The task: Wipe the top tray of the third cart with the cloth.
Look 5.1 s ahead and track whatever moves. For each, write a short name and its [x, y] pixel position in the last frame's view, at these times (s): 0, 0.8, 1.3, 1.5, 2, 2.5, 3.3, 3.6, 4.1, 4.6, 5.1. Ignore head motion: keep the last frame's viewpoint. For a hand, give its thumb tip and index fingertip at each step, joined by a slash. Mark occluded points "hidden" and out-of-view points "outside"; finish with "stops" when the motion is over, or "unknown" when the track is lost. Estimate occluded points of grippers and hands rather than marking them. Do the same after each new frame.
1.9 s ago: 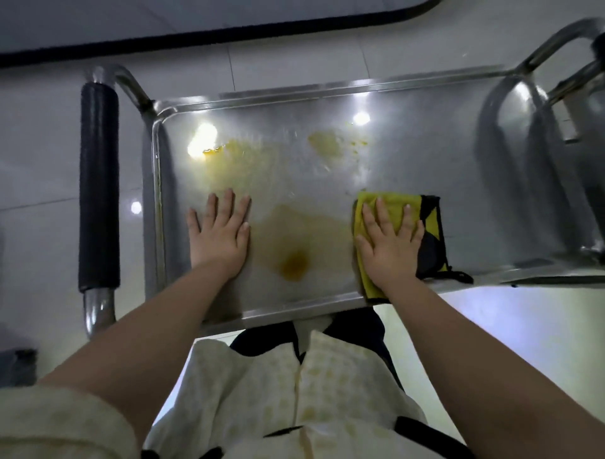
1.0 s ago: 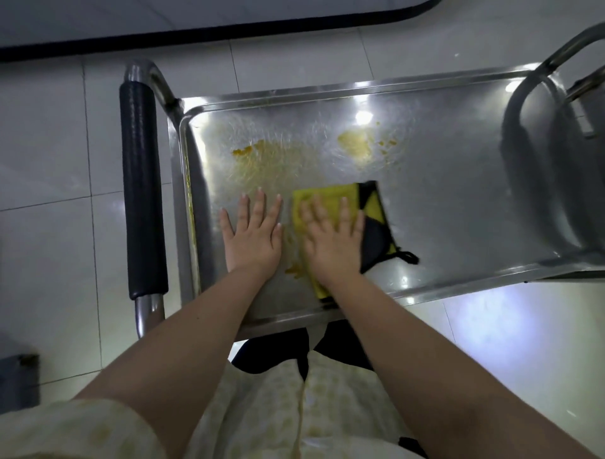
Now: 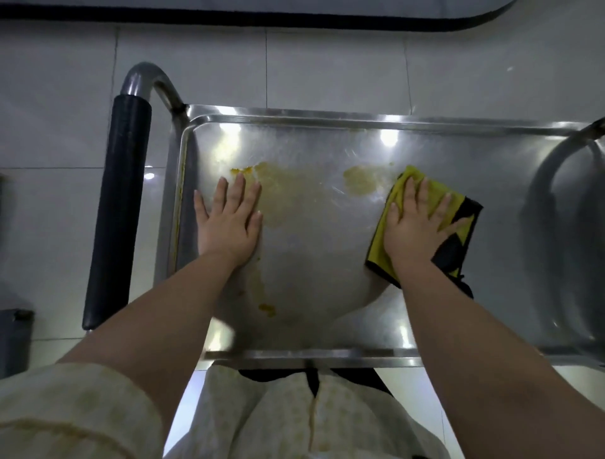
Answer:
yellow and black cloth: [423, 230] [438, 192] [319, 165] [414, 165] [299, 149] [440, 168] [272, 168] [278, 164] [285, 169] [261, 159] [212, 166]
left hand: [256, 209]/[253, 180] [261, 202]/[257, 172] [262, 200]/[256, 171] [264, 197]/[259, 167] [261, 196]/[255, 167] [264, 197]/[256, 166] [244, 210]/[235, 176] [302, 153]/[275, 121] [316, 165]/[302, 131] [294, 156]/[282, 123] [244, 162]/[229, 127]
right hand: [394, 204]/[414, 180] [409, 167]/[425, 145] [286, 163]/[281, 138] [385, 148]/[392, 122] [261, 141]/[264, 111] [415, 148]/[430, 127] [311, 152]/[311, 125] [341, 164]/[344, 141] [342, 168]/[343, 146] [337, 172]/[343, 146] [338, 170]/[342, 143]

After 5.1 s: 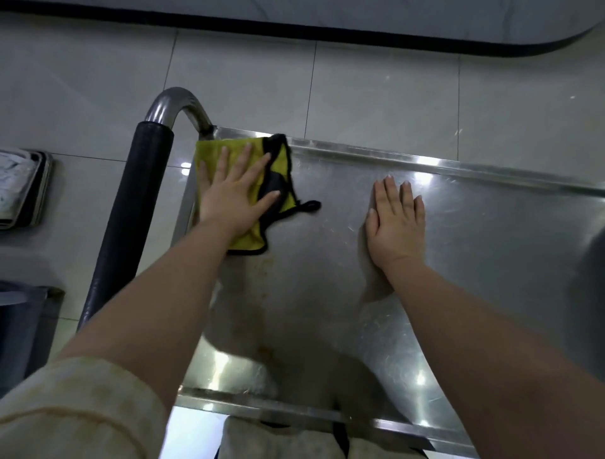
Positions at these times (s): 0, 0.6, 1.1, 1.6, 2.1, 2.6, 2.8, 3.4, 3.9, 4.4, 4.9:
yellow and black cloth: [244, 192] [291, 224] [355, 240] [247, 236] [309, 263] [326, 271] [350, 270] [257, 295] [342, 327] [208, 317] [328, 347]
left hand: [277, 191]/[266, 153] [325, 227]/[316, 187] [387, 254]/[386, 213] [284, 240]/[276, 200] [332, 282]/[335, 237] [360, 290]/[359, 245] [387, 287]/[382, 240] [285, 305]/[283, 261] [376, 351]/[378, 305] [241, 320]/[231, 278] [363, 371]/[361, 321]
right hand: [375, 210]/[383, 181] [395, 254]/[401, 223] [401, 265]/[406, 233] [397, 263]/[404, 231] [402, 263]/[406, 232] [402, 263]/[407, 231] [406, 279]/[415, 249] [400, 305]/[415, 274] [398, 313]/[410, 281] [401, 307]/[413, 276] [401, 305]/[415, 276]

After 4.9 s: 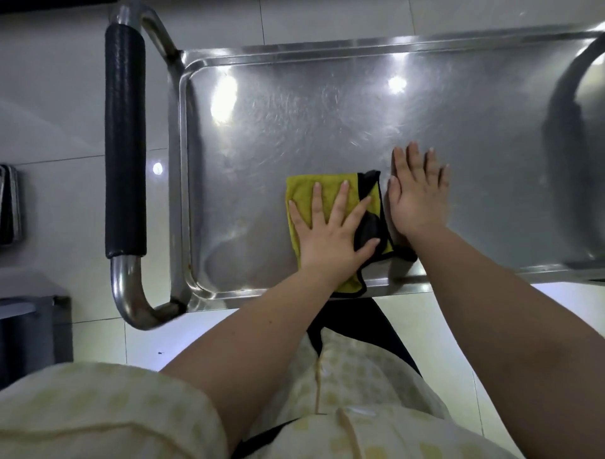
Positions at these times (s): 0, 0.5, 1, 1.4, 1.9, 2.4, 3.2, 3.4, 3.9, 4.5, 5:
yellow and black cloth: [337, 231] [325, 239] [227, 256] [231, 267] [296, 264] [280, 262] [332, 254] [250, 259] [377, 266] [376, 274] [481, 292]
left hand: [373, 240]/[362, 199] [356, 252]/[349, 210] [263, 259]/[246, 219] [266, 267]/[244, 228] [337, 257]/[301, 229] [315, 262]/[288, 224] [366, 261]/[345, 218] [287, 256]/[257, 219] [417, 280]/[400, 234] [360, 266]/[325, 223] [439, 258]/[449, 254]
right hand: [395, 179]/[401, 152] [393, 230]/[399, 200] [394, 226]/[399, 197] [391, 228]/[397, 201] [392, 231]/[395, 200] [406, 234]/[402, 203] [407, 234]/[403, 203] [405, 235]/[402, 204] [428, 225]/[422, 203] [369, 231]/[365, 219] [536, 278]/[584, 258]

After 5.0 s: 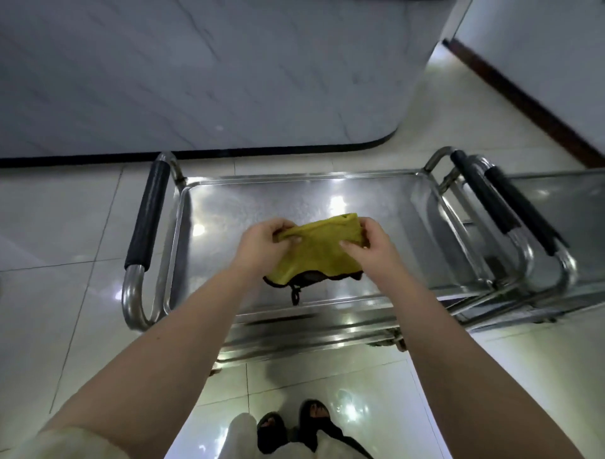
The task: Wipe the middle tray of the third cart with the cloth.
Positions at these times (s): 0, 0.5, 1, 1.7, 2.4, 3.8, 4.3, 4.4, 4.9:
yellow and black cloth: [319, 251] [364, 285] [428, 365] [392, 292] [371, 297] [386, 274] [369, 297] [360, 302] [349, 267]
left hand: [299, 238]/[299, 231] [341, 268]/[348, 259] [406, 361]/[410, 348] [365, 293]/[354, 288] [339, 281]/[337, 268] [330, 277]/[324, 264] [325, 266]/[322, 253] stops
right hand: [339, 240]/[346, 223] [383, 278]/[392, 269] [445, 362]/[437, 348] [405, 291]/[406, 290] [359, 299]/[363, 282] [373, 274]/[380, 260] [357, 300]/[359, 282] [351, 305]/[350, 285] [337, 270]/[339, 254]

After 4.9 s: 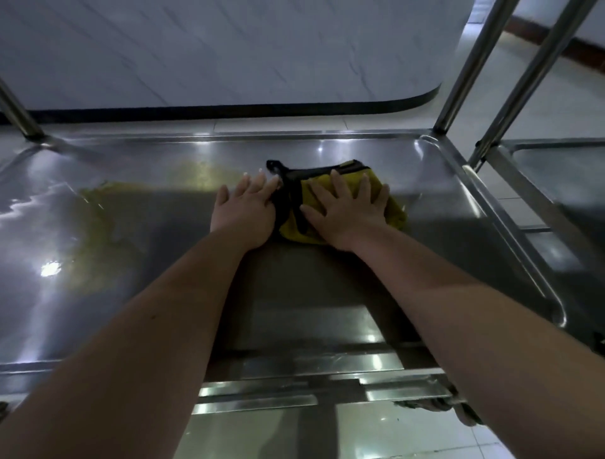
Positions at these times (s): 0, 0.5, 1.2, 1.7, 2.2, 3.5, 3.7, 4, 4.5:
yellow and black cloth: [336, 203] [343, 201] [378, 186] [453, 203] [414, 226] [379, 304] [511, 294] [296, 294] [267, 290]
left hand: [268, 200]/[274, 170] [277, 196]/[278, 171] [277, 197]/[279, 171] [277, 196]/[278, 173] [275, 196]/[276, 173] [273, 200]/[276, 179] [274, 202]/[277, 180] [259, 189]/[268, 176] [323, 286]/[311, 241]
right hand: [302, 204]/[313, 175] [306, 201]/[319, 172] [346, 180]/[365, 162] [422, 194]/[440, 177] [389, 219]/[401, 194] [348, 306]/[361, 255] [474, 287]/[493, 253] [254, 293]/[280, 246] [315, 209]/[306, 188]

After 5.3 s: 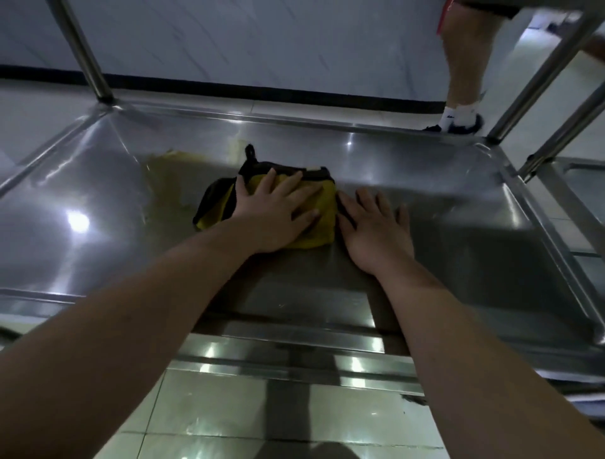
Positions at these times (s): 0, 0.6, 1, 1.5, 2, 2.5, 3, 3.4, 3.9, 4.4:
yellow and black cloth: [271, 206] [264, 174] [228, 251] [214, 238] [229, 164] [178, 222] [184, 171] [193, 156] [110, 260] [117, 250]
left hand: [317, 209]/[317, 180] [307, 175]/[301, 153] [275, 258]/[286, 218] [266, 237]/[266, 200] [271, 165]/[270, 144] [225, 221]/[230, 187] [228, 170]/[226, 147] [234, 152]/[232, 132] [162, 265]/[180, 222] [166, 243]/[176, 206]
right hand: [340, 213]/[341, 188] [333, 219]/[338, 190] [331, 217]/[338, 190] [300, 212]/[304, 185] [288, 214]/[297, 187] [287, 216]/[295, 188] [265, 199]/[282, 175] [250, 192]/[266, 166] [252, 192]/[263, 168] [216, 218]/[230, 190]

